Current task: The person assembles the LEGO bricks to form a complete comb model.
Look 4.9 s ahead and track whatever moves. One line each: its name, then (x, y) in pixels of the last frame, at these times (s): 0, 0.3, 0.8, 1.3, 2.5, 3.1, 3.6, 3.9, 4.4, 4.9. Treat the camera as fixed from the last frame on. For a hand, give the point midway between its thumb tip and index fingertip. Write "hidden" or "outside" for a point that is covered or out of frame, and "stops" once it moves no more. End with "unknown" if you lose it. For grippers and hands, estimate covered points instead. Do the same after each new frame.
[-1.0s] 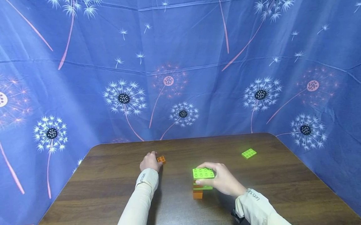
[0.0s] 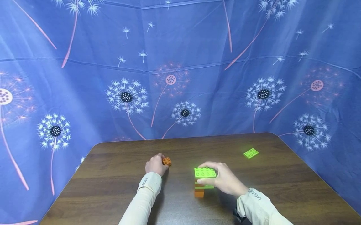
small orange square brick: (167, 161) (168, 160) (172, 156) (181, 153) (199, 166) (200, 168) stops
left hand: (168, 164) (170, 163) (175, 159) (183, 156) (201, 169) (205, 171) stops

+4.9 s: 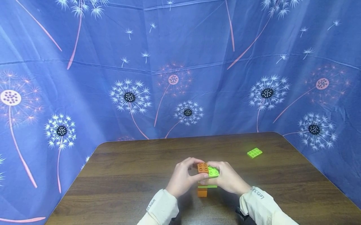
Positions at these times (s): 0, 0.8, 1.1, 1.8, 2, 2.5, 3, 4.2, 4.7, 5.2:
flat lime green plate: (255, 153) (255, 153) (255, 153) (255, 153) (255, 153) (252, 153) (254, 154) (253, 157) (251, 157) (246, 158)
right hand: (204, 178) (205, 178) (214, 176) (239, 172) (247, 169) (256, 160) (261, 157) (259, 158) (257, 158) (249, 159)

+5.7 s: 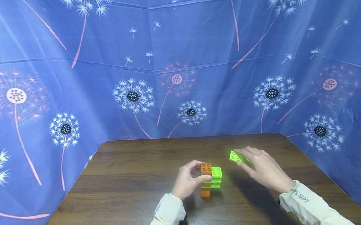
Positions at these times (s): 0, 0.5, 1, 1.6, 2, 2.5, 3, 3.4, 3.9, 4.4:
flat lime green plate: (239, 157) (228, 155) (217, 161) (212, 165) stops
right hand: (240, 158) (228, 154) (217, 162) (209, 167) stops

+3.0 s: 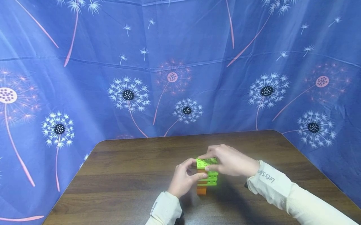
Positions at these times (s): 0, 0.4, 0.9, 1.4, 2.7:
small orange square brick: (201, 171) (201, 171) (201, 171) (201, 171) (198, 154)
flat lime green plate: (208, 163) (207, 163) (207, 163) (207, 163) (204, 148)
orange and green brick comb assembly: (206, 181) (206, 181) (206, 180) (206, 180) (203, 164)
left hand: (209, 172) (209, 171) (209, 171) (208, 171) (204, 155)
right hand: (205, 166) (206, 166) (205, 166) (205, 166) (203, 150)

